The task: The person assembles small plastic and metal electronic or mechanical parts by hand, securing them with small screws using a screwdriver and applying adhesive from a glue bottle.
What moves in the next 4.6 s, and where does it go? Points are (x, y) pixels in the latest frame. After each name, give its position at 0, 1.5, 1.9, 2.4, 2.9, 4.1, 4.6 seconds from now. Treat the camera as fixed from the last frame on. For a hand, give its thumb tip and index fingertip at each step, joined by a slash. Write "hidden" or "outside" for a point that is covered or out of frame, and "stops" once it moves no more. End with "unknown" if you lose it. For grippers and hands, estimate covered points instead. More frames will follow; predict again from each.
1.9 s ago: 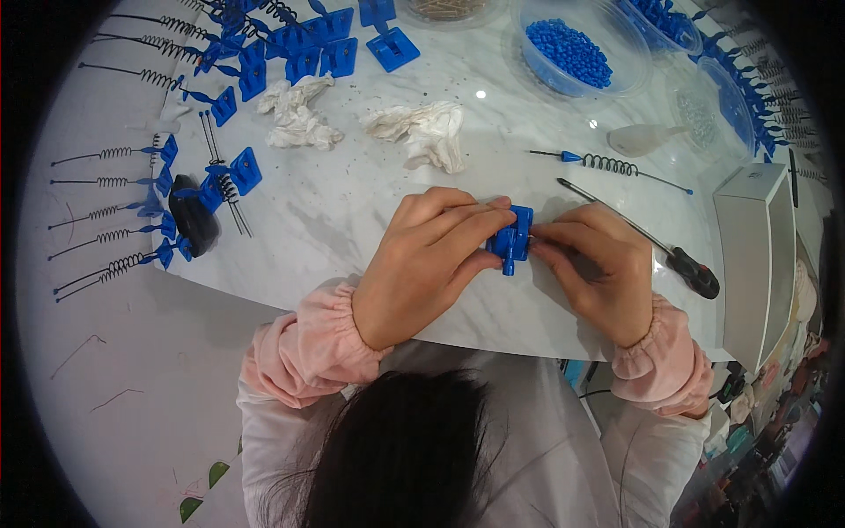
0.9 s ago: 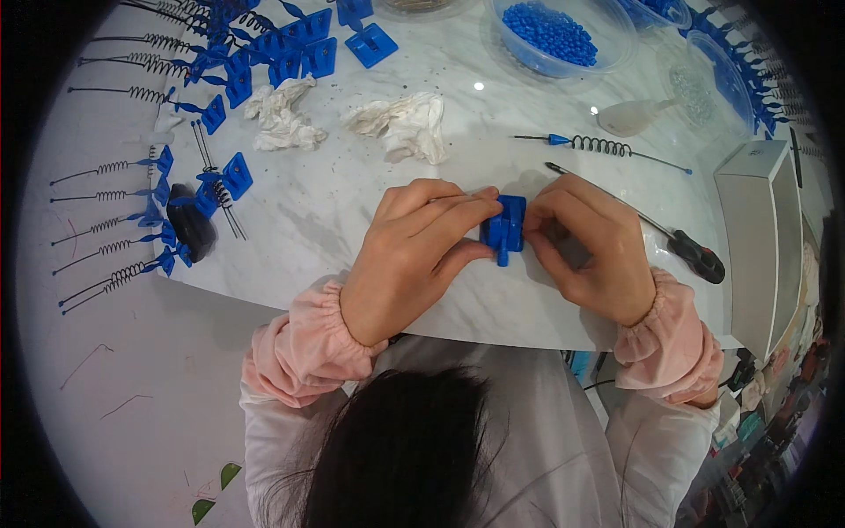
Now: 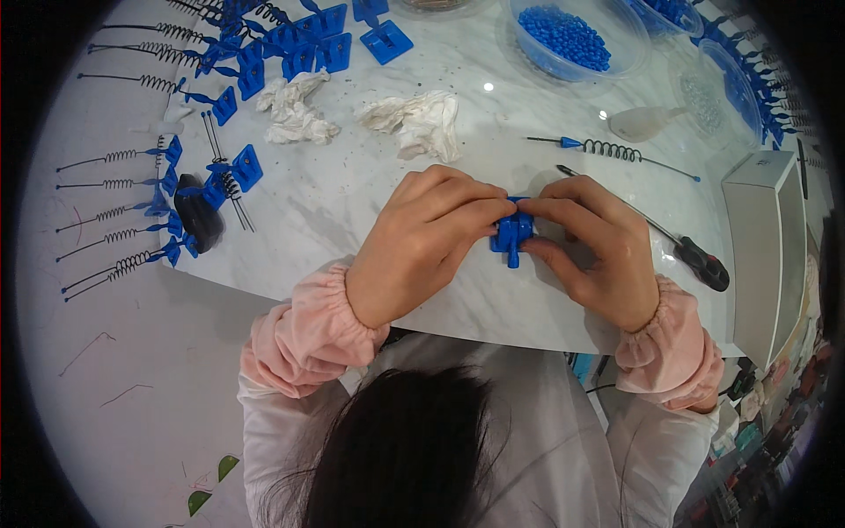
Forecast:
black and red screwdriver: (656, 226) (656, 226) (661, 239) (634, 264) stops
blue plastic connector stem: (514, 248) (513, 243) (504, 240) stops
left hand: (478, 233)/(506, 204) (491, 243)/(516, 197) (478, 238)/(503, 204) (473, 236)/(499, 205) (472, 238)/(496, 204) (474, 235)/(501, 203) (472, 234)/(488, 175)
right hand: (536, 247)/(530, 208) (618, 236)/(625, 196) (679, 264)/(688, 242) (654, 296)/(665, 272) (650, 299)/(662, 273) (669, 308)/(681, 265) (672, 304)/(688, 268)

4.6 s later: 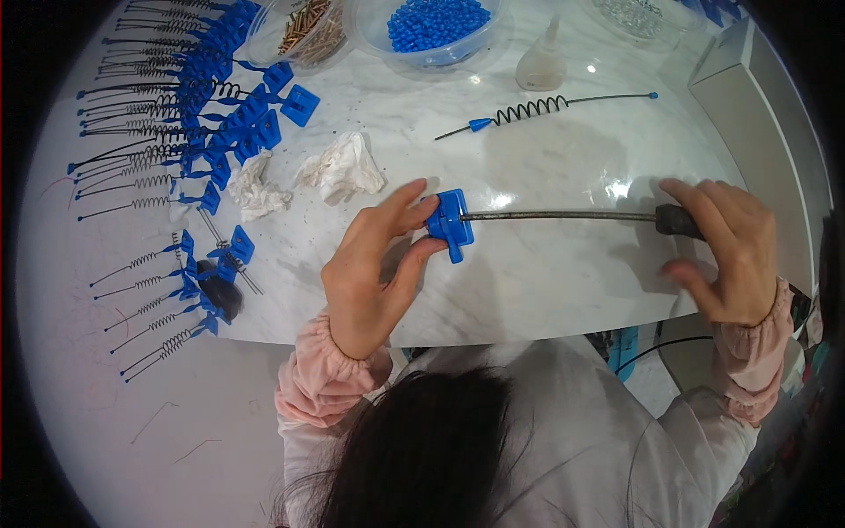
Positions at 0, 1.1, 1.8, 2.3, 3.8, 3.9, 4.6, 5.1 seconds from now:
left hand: (431, 244)/(417, 187) (431, 244)/(423, 197) (435, 242)/(425, 198) (432, 244)/(423, 198) (438, 244)/(430, 198) stops
right hand: (677, 250)/(679, 203) (675, 246)/(681, 199) (678, 238)/(679, 195) (677, 232)/(673, 197) (685, 242)/(671, 197) (682, 233)/(670, 188) (676, 226)/(670, 181) (679, 230)/(673, 188)

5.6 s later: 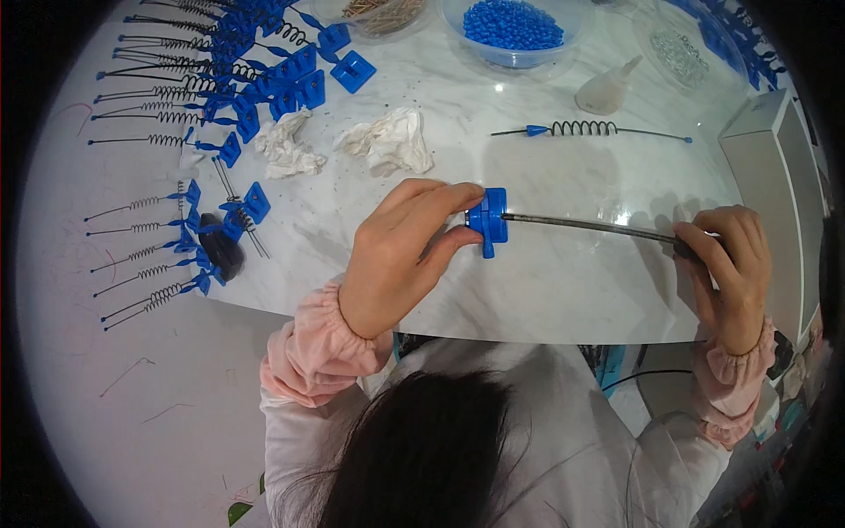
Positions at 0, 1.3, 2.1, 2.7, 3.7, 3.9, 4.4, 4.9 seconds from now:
blue square plastic base: (491, 215) (494, 220) (504, 225) (504, 226) (504, 224) (505, 225) (500, 231) (499, 221)
black and red screwdriver: (636, 232) (653, 202) stops
blue plastic connector stem: (487, 239) (497, 244) (508, 251) (506, 252) (506, 252) (507, 252) (500, 255) (497, 246)
brass screw: (503, 216) hidden (519, 221) (521, 223) (524, 225) (527, 221) hidden hidden
left hand: (468, 239)/(474, 190) (462, 233)/(467, 193) (484, 256)/(497, 208) (484, 255)/(498, 212) (481, 255)/(494, 212) (483, 256)/(495, 206) (485, 288)/(498, 233) (482, 266)/(487, 227)
right hand: (689, 260)/(686, 225) (579, 255)/(560, 195) (542, 236)/(534, 213) (538, 242)/(533, 215) (550, 236)/(534, 219) (545, 236)/(533, 212) (529, 253)/(505, 205) (528, 244)/(514, 210)

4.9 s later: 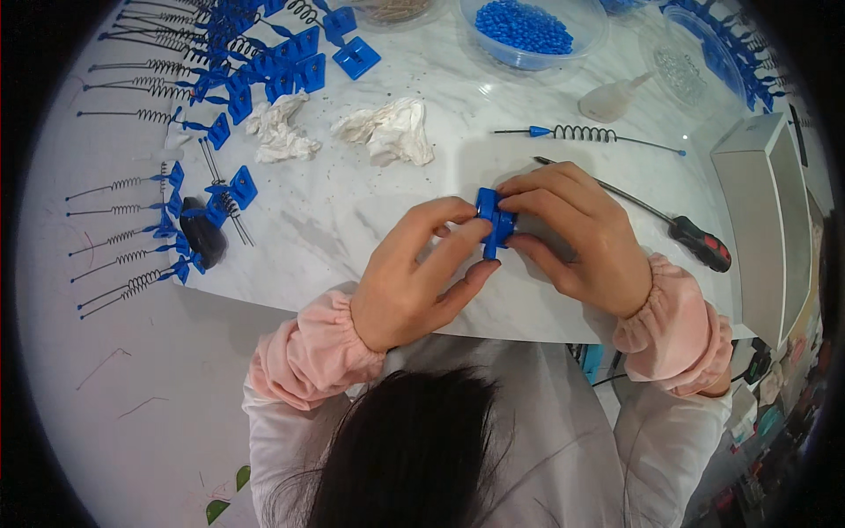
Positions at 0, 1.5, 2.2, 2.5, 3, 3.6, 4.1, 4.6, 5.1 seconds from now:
blue plastic connector stem: (491, 244) (502, 261) (486, 292) (390, 278) (281, 206) (274, 206) stops
left hand: (474, 263)/(484, 224) (469, 268)/(505, 214) (464, 290)/(479, 274) (390, 279)/(376, 263) (288, 216)/(275, 216) (169, 297)/(253, 187) (280, 339)/(290, 319) (253, 248)/(281, 269) (280, 261)/(285, 291)
right hand: (522, 243)/(513, 209) (546, 240)/(535, 207) (544, 247)/(506, 214) (554, 241)/(509, 210) (562, 230)/(514, 201) (561, 228)/(515, 199) (560, 235)/(520, 195) unknown

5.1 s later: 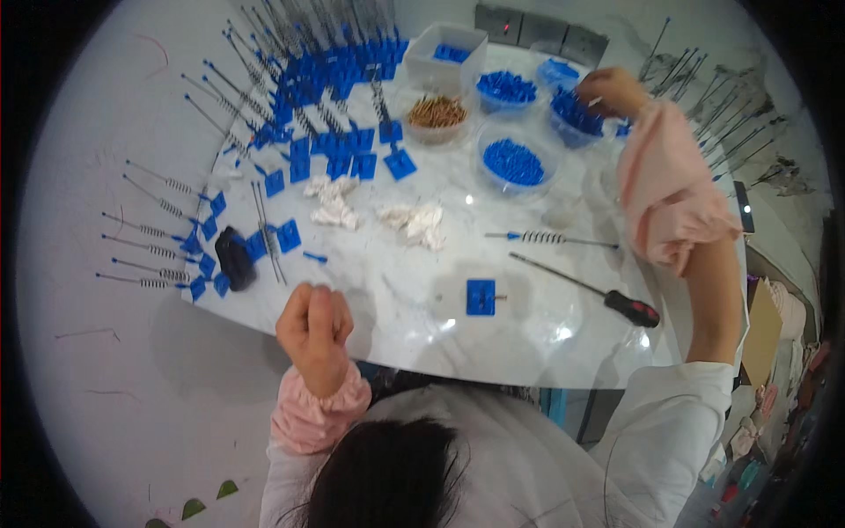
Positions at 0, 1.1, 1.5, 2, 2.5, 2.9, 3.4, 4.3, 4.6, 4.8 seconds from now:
blue plastic connector stem: hidden (481, 358) hidden hidden hidden hidden (495, 305) (508, 294) (489, 288) (498, 288)
brass screw: (500, 297) (500, 297) (500, 297) (492, 304) (484, 310) (474, 314) (462, 318) (460, 311) (462, 308) (467, 302)
left hand: (329, 291)/(326, 315) (456, 370)/(457, 346) (451, 320)/(466, 301) (454, 308)/(474, 290) (456, 305)/(468, 286) (459, 318)/(456, 273) (441, 312)/(467, 277) (462, 330)/(473, 280) (461, 321)/(466, 287) (458, 311)/(467, 292)
right hand: (581, 88)/(585, 92) (497, 365)/(491, 343) (515, 328)/(510, 287) (493, 317)/(491, 280) (486, 325)/(479, 274) (490, 307)/(480, 270) (523, 327)/(510, 300) (520, 303)/(507, 285) (518, 291)/(499, 278) (510, 296)/(493, 283)

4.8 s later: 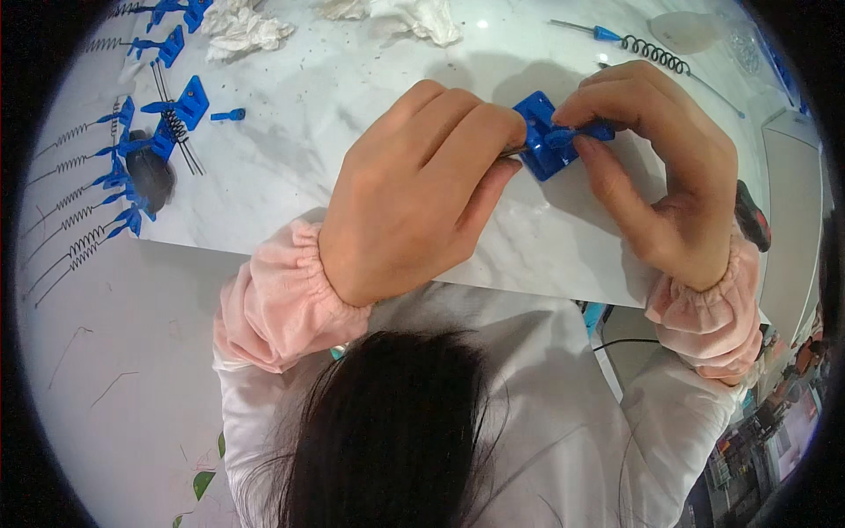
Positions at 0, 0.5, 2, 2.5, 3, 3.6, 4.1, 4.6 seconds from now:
blue square plastic base: (543, 136) (539, 129) (557, 130) (550, 128) (552, 126) (563, 131) (563, 133) (560, 137)
blue plastic connector stem: (581, 133) (557, 125) (572, 121) (569, 117) (589, 111) (596, 115) (595, 115) (585, 121)
brass screw: (512, 152) hidden (535, 125) (530, 118) (535, 115) (543, 119) (537, 124) (549, 126)
left hand: (493, 167)/(514, 133) (496, 150)/(514, 138) (515, 140)/(524, 115) (508, 127)/(517, 98) (520, 137)/(545, 102) (501, 136)/(515, 95) (494, 135)/(504, 93) (500, 140)/(507, 98)
right hand: (602, 153)/(572, 122) (585, 132)/(558, 110) (591, 131)/(568, 106) (592, 128)/(570, 105) (600, 123)/(586, 90) (608, 133)/(586, 107) (601, 136)/(582, 109) (602, 146)/(580, 117)

